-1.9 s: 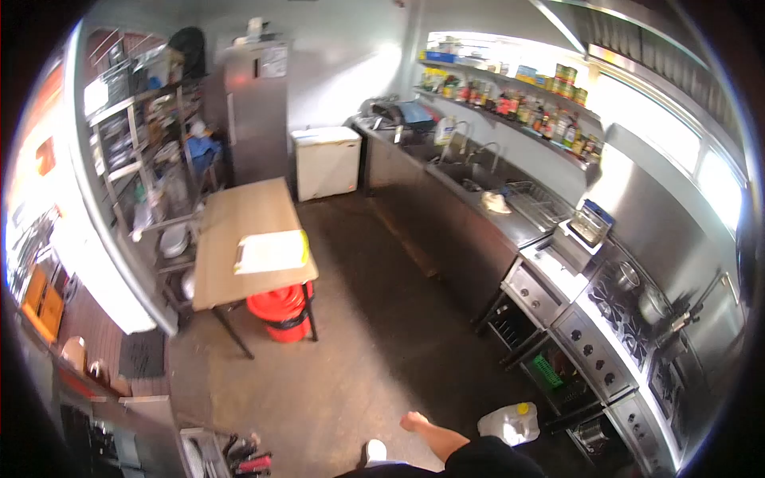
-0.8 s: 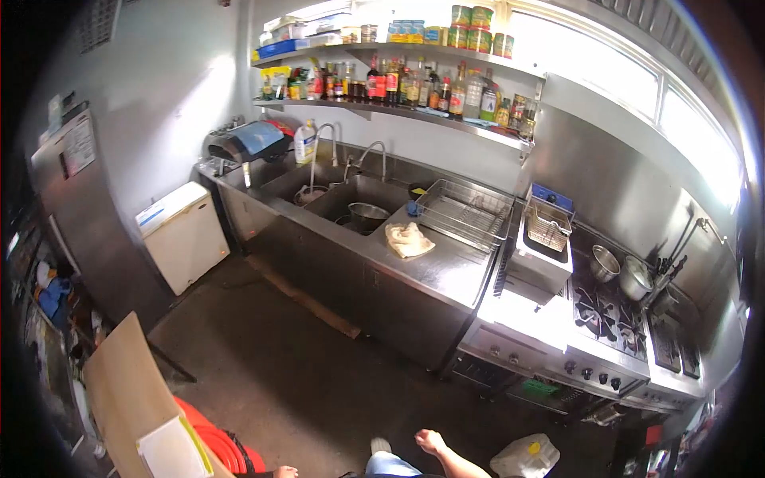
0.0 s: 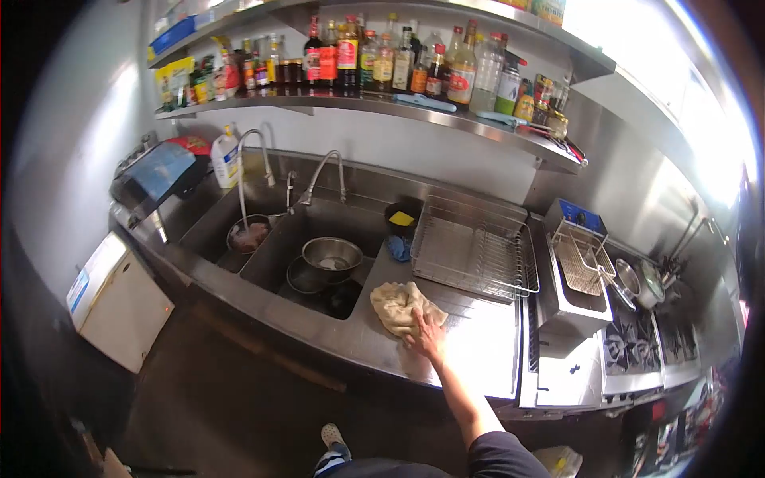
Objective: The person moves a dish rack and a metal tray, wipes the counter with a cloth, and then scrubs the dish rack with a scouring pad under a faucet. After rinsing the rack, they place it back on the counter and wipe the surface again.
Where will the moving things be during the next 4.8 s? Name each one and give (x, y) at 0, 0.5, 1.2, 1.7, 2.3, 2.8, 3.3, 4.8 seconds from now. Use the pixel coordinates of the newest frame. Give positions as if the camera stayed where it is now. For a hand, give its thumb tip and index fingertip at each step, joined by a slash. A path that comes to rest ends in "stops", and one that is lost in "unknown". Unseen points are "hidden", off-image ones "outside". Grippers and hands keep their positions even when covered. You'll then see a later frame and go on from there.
beige cloth: (404, 310) (462, 348) stops
wire dish rack: (473, 247) (473, 247) (471, 245) (473, 236) (430, 248) (289, 279) (253, 274) (256, 283)
wire plate holder insert: (496, 257) (496, 257) (487, 252) (489, 248) (456, 257) (318, 271) (279, 254) (283, 268)
flat metal tray: (466, 255) (466, 255) (466, 255) (466, 255) (466, 255) (466, 255) (466, 255) (457, 269)
left hand: (289, 476)/(292, 476) (300, 317)/(302, 318) (410, 259)/(413, 264) (414, 259)/(413, 261) (361, 264)/(357, 256) (229, 318)/(234, 308) (208, 325)/(211, 319) (192, 330)/(199, 327)
right hand: (407, 333)/(417, 308) (492, 350)/(492, 337) (484, 280)/(480, 282) (486, 267)/(484, 269) (437, 309)/(444, 306) (321, 334)/(326, 331) (403, 273)/(405, 279) (447, 302)/(455, 302)

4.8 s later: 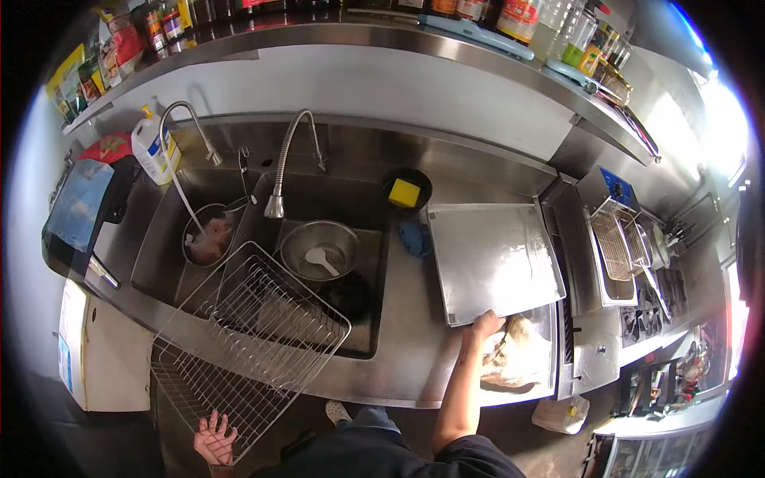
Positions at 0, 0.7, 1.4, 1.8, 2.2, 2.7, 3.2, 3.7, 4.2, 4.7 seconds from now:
wire dish rack: (245, 350) (246, 361) (233, 369) (236, 361) (245, 347) (243, 341) (248, 345) (233, 342) (237, 339) (248, 341)
wire plate holder insert: (273, 320) (272, 332) (260, 339) (254, 339) (265, 321) (259, 308) (263, 312) (249, 311) (254, 307) (261, 308)
flat metal tray: (493, 261) (441, 288) (376, 247) (420, 263) (504, 249) (501, 223) stops
small blue cloth: (414, 237) (414, 237) (414, 237) (414, 237) (414, 237) (414, 237) (414, 237) (461, 262) (414, 273) (500, 281)
left hand: (199, 427)/(204, 417) (203, 437)/(204, 428) (204, 440)/(207, 438) (206, 432)/(207, 431) (223, 423)/(218, 421) (222, 423)/(221, 422) (227, 431)/(227, 426) (219, 424)/(223, 415) (222, 423)/(224, 417) (237, 428)/(242, 424)
right hand: (486, 307)/(493, 301) (442, 349)/(459, 336) (370, 325)/(382, 309) (420, 327)/(439, 314) (501, 289)/(512, 288) (490, 244)/(488, 246) (484, 335)/(495, 327) (464, 270)/(475, 252) (433, 283)/(430, 259) (502, 289)/(508, 278)

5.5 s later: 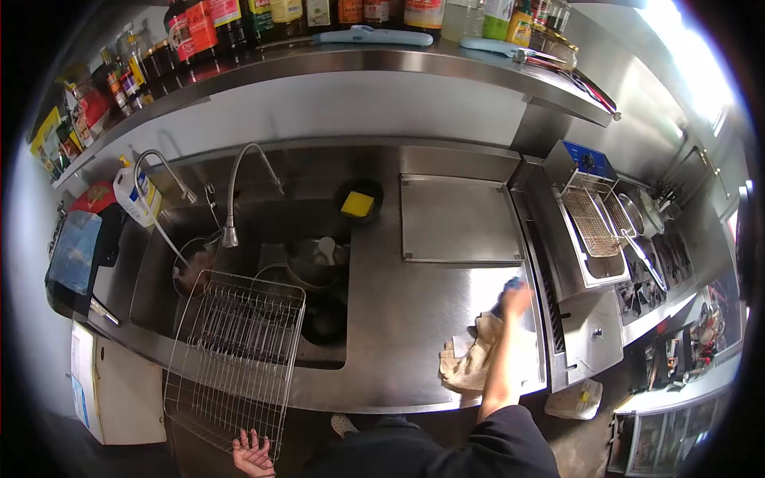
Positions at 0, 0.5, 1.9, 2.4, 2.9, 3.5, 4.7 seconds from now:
beige cloth: (478, 356) (478, 356) (410, 337) (451, 353) stops
wire dish rack: (235, 358) (233, 359) (238, 342) (335, 296) (410, 279) (465, 252) (237, 339)
wire plate holder insert: (245, 329) (243, 327) (253, 311) (366, 273) (447, 260) (524, 239) (256, 315)
small blue cloth: (510, 292) (349, 256) hidden hidden hidden hidden hidden
left hand: (236, 442)/(237, 435) (230, 437)/(234, 431) (211, 447)/(216, 441) (274, 395)/(279, 388) (321, 357)/(323, 342) (372, 315)/(364, 316) (200, 407)/(200, 401)
right hand: (514, 283)/(520, 278) (361, 262)/(374, 243) (399, 368)/(398, 345) (450, 388)/(446, 365) (521, 302)/(520, 281) (624, 368)/(641, 330) (333, 328)/(348, 299)

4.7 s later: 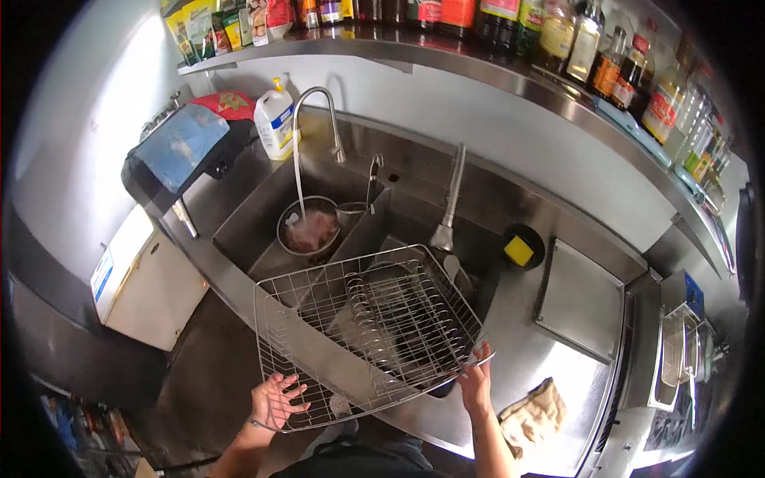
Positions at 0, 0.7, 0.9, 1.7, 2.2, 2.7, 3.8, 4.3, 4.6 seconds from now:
wire dish rack: (365, 335) (367, 277) (366, 281) (355, 275) (353, 259) (356, 271) (351, 262) stops
wire plate holder insert: (400, 320) (392, 277) (393, 280) (382, 280) (398, 268) (408, 291) (405, 281) (400, 281) (398, 276)
yellow sponge: (518, 251) (518, 251) (518, 251) (518, 251) (518, 251) (518, 248) (425, 291) (438, 286) (409, 301)
left hand: (278, 382)/(281, 377) (294, 304)/(299, 291) (296, 302)/(299, 289) (294, 292)/(296, 272) (384, 290)/(368, 264) (420, 295)/(400, 278) (398, 267)/(398, 279) (394, 258)/(398, 270) (390, 254)/(394, 267)
right hand: (471, 363)/(488, 340) (447, 209)/(463, 193) (432, 200)/(451, 186) (388, 297)/(393, 290) (407, 299)/(407, 288) (507, 249)/(511, 239) (422, 292)/(421, 289) (429, 286)/(441, 274) (394, 294)/(397, 292)

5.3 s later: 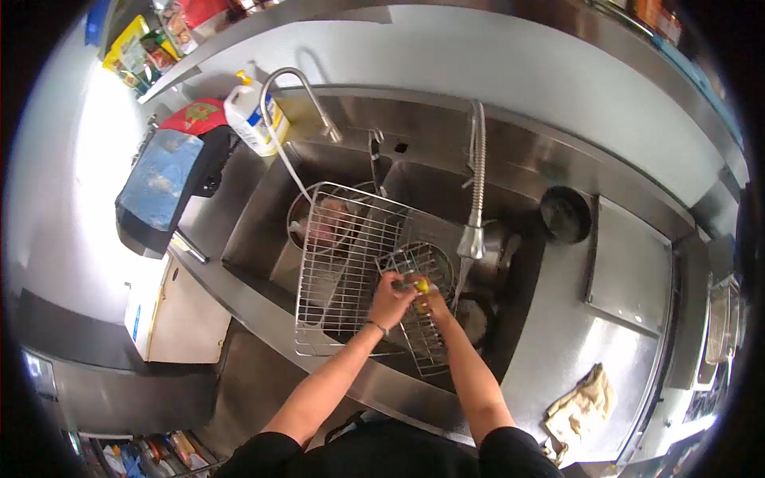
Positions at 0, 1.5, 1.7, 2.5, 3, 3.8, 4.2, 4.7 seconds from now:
wire dish rack: (368, 270) (354, 263) (348, 267) (351, 272) (353, 272) (362, 269) (374, 268) (369, 268)
wire plate holder insert: (418, 308) (414, 273) (404, 274) hidden hidden (420, 286) (428, 272) (422, 287)
yellow sponge: (420, 286) (554, 204) (561, 220) stops
steel wool and green scouring pad: hidden hidden hidden hidden hidden (425, 235) (545, 241) (556, 203)
left hand: (415, 286)/(400, 276) (410, 296)/(391, 282) (406, 312)/(385, 293) (396, 328)/(385, 307) (395, 328)/(390, 310) (413, 316)/(408, 318) (423, 295)/(419, 299) (402, 300)/(400, 279)
right hand: (415, 285)/(414, 274) (542, 207)/(551, 183) (514, 240)/(522, 229) (363, 198)/(365, 193) (372, 204)/(371, 200) (435, 245)/(433, 229) (551, 260)/(562, 252) (558, 217)/(568, 188)

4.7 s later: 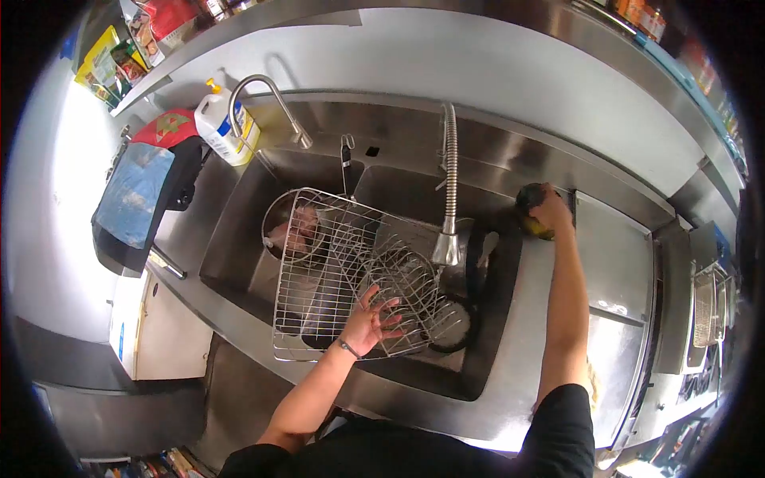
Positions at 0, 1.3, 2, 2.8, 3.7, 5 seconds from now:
wire plate holder insert: (400, 293) (407, 289) (435, 304) (415, 313) (408, 297) (377, 289)
steel wool and green scouring pad: (532, 201) (413, 294) (431, 298) (451, 293) (466, 277) (386, 342)
left hand: (381, 308)/(377, 286) (387, 321)/(395, 294) (413, 295)/(418, 286) (428, 316)/(436, 303) (377, 283)/(372, 275) (341, 266)/(346, 277)
right hand: (535, 215)/(544, 185) (404, 294)/(413, 277) (439, 282)/(430, 284) (462, 295)/(442, 282) (455, 273)/(463, 265) (390, 343)/(388, 327)

